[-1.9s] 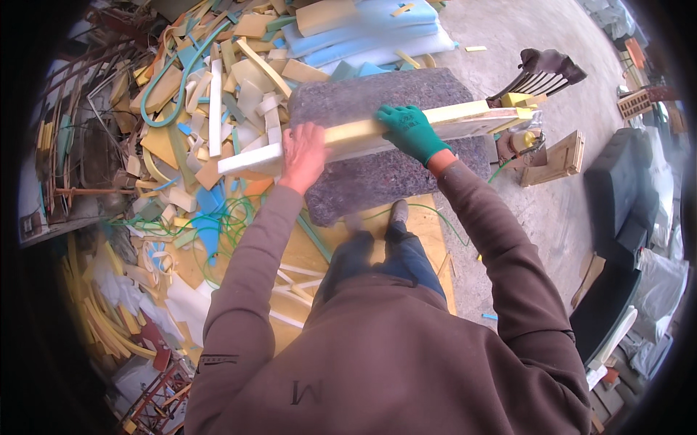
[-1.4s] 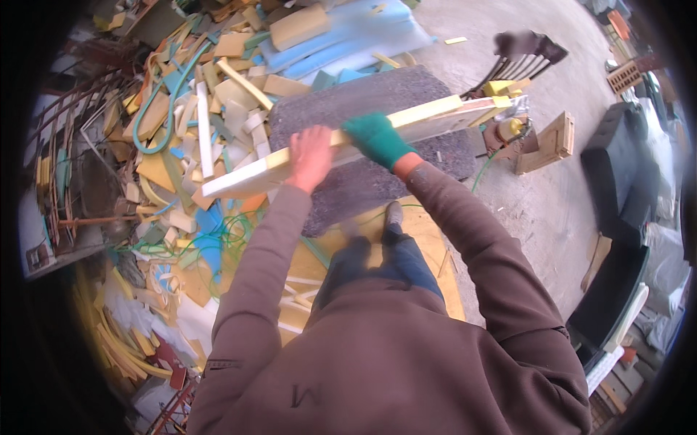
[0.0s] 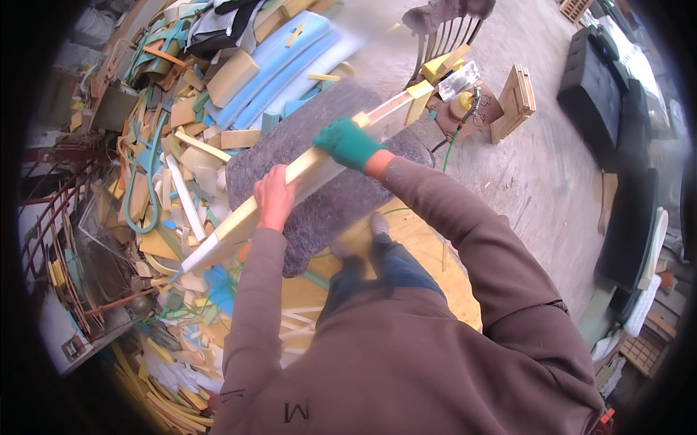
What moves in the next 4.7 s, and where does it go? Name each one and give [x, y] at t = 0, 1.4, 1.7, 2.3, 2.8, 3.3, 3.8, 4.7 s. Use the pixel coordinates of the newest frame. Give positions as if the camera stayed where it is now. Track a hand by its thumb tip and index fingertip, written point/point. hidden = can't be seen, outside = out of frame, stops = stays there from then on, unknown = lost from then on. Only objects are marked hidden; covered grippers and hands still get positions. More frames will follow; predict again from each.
foam-edged plywood panel: [310, 176] [322, 169] [313, 173] [307, 200] [298, 217] [296, 213] [310, 187] [416, 142]
left hand: [298, 181]/[287, 169] [316, 166]/[306, 160] [308, 180]/[299, 165] [273, 217]/[265, 205] [262, 189]/[255, 163] [302, 240]/[285, 238] [305, 260]/[300, 264] [326, 322]/[325, 329]
right hand: [325, 145]/[319, 146] [344, 158]/[325, 128] [351, 156]/[330, 130] [352, 162]/[337, 148] [348, 179]/[334, 155] [307, 177]/[303, 157] [318, 150]/[315, 139] [334, 117]/[334, 102]

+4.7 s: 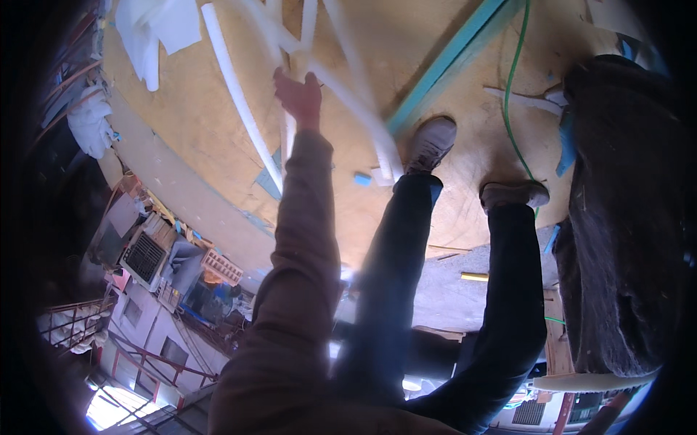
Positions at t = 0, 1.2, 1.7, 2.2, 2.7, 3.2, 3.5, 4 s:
foam-edged plywood panel: [594, 382] [616, 353] [637, 364] hidden hidden [672, 287] [647, 230] [674, 283]
green foam strip: outside outside outside outside outside outside [241, 9] hidden
white foam strip: [316, 71] [214, 74] [221, 82] hidden hidden hidden hidden hidden
teal foam strip: [446, 63] [446, 63] [446, 63] [425, 57] [368, 82] stops
left hand: [315, 71]/[295, 71] [221, 151]/[191, 151] [397, 107]/[378, 86] [365, 146]/[354, 139] [384, 8]/outside outside [136, 107]/[129, 106] unknown

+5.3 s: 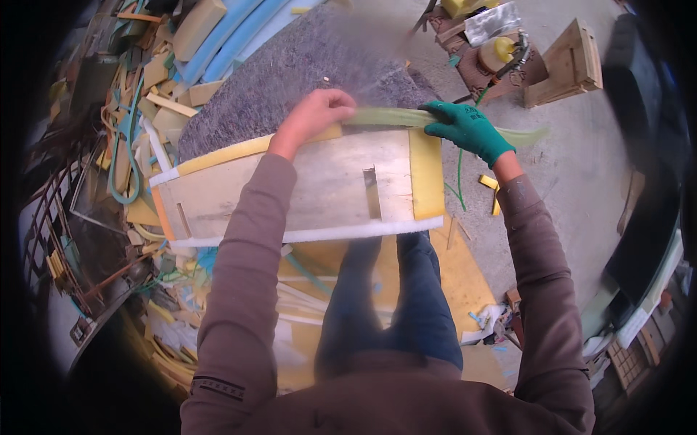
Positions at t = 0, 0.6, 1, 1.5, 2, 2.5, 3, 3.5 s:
green foam strip: [419, 117] [406, 125] [402, 126] [419, 124] [421, 123] [423, 118] [424, 122] [427, 126]
left hand: [352, 112]/[351, 108] [345, 115]/[344, 118] [344, 110]/[345, 114] [351, 128]/[351, 123] [356, 128]/[360, 117] [389, 120]/[390, 115] [408, 126]/[410, 115] [417, 140]/[417, 116]
right hand: [428, 130]/[426, 108] [423, 132]/[415, 112] [421, 131]/[415, 116] [436, 130]/[427, 107] [441, 126]/[435, 109] [437, 120]/[429, 108] [441, 128]/[434, 118] [439, 132]/[434, 120]

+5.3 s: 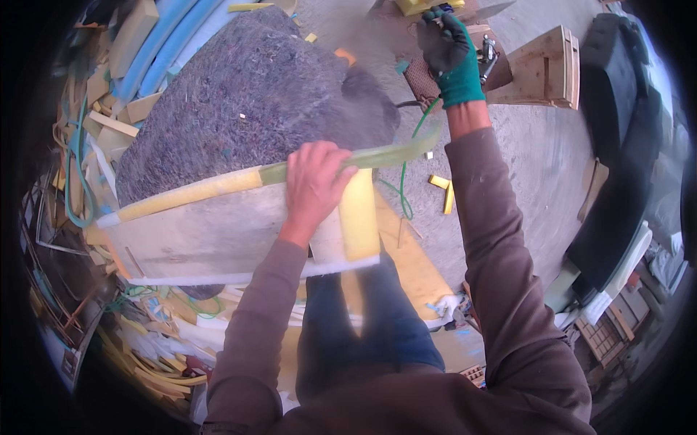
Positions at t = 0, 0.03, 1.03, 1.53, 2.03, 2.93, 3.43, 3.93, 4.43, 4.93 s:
green foam strip: [370, 158] [371, 157] [383, 147] [377, 146] [376, 147] [404, 151] [433, 162] [411, 186] hidden hidden
broad-bladed knife: [481, 13] [484, 13] [382, 168] [379, 166] [378, 185] [381, 202] [378, 191] [446, 224] [489, 186] [500, 78]
left hand: [353, 169]/[347, 154] [352, 169]/[347, 154] [358, 159]/[354, 142] [355, 159]/[351, 146] [354, 157]/[350, 147] [406, 123]/[400, 102] [409, 164]/[402, 143] [203, 218]/[210, 200] [262, 374]/[263, 374] [261, 315]/[265, 308]
right hand: [449, 19]/[442, 10] [450, 27]/[441, 16] [373, 253]/[385, 227] [371, 241]/[381, 219] [373, 259]/[386, 234] [374, 249]/[378, 228] [367, 238]/[377, 214] [423, 268]/[432, 247] [470, 241]/[474, 228] [485, 116]/[498, 105]

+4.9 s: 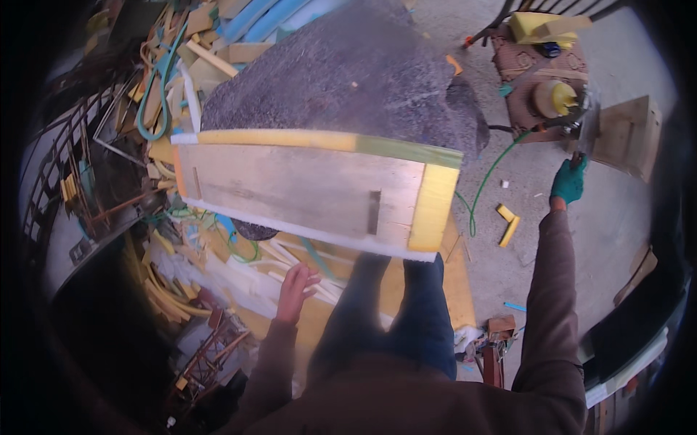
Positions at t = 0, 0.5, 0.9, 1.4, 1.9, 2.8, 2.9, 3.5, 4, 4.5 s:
foam-edged plywood panel: [310, 190] [311, 192] [299, 187] [264, 192] [114, 372] [437, 382] [433, 385] [387, 377] [379, 367] [402, 402]
broad-bladed knife: [588, 128] [578, 114] stops
left hand: [300, 272]/[305, 267] [296, 217]/[310, 206] [303, 217]/[305, 205] [246, 221]/[255, 204] [261, 386]/[247, 360] [414, 431]/[423, 434] [411, 433]/outside [387, 422]/[389, 427] [385, 404]/[390, 407] [422, 418]/[435, 421]
right hand: [566, 162]/[580, 155] [537, 177]/[544, 172] [457, 228]/[456, 211] [433, 300]/[439, 276] [482, 422]/[524, 405] [433, 380]/[443, 367] [425, 380]/[436, 367] [395, 382]/[410, 370] [384, 380]/[398, 368] [387, 388]/[381, 378]

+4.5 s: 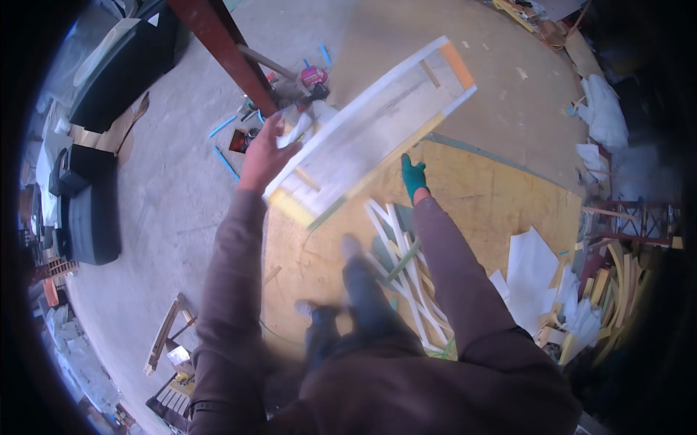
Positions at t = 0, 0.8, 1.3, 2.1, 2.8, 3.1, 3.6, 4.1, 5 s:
foam-edged plywood panel: [370, 136] [323, 162] hidden hidden hidden hidden hidden hidden hidden
bare plywood panel: [163, 332] [163, 332] [163, 332] [160, 342] [147, 317] [130, 323] [162, 405] [250, 425] [289, 414]
left hand: [299, 154]/[281, 124] [310, 381]/[315, 381] [310, 400]/[312, 398] [307, 338]/[314, 331] [289, 362]/[297, 355] [274, 383]/[279, 379] [235, 422]/[238, 424] outside [274, 409]/[278, 419]
right hand: [400, 156]/[410, 163] [322, 229]/[324, 228] [204, 303]/[211, 297] [160, 356]/[155, 343] [137, 324]/[134, 315] [113, 333]/[110, 325] [135, 423]/[134, 422] [184, 407]/[188, 407] [205, 364]/[202, 355]

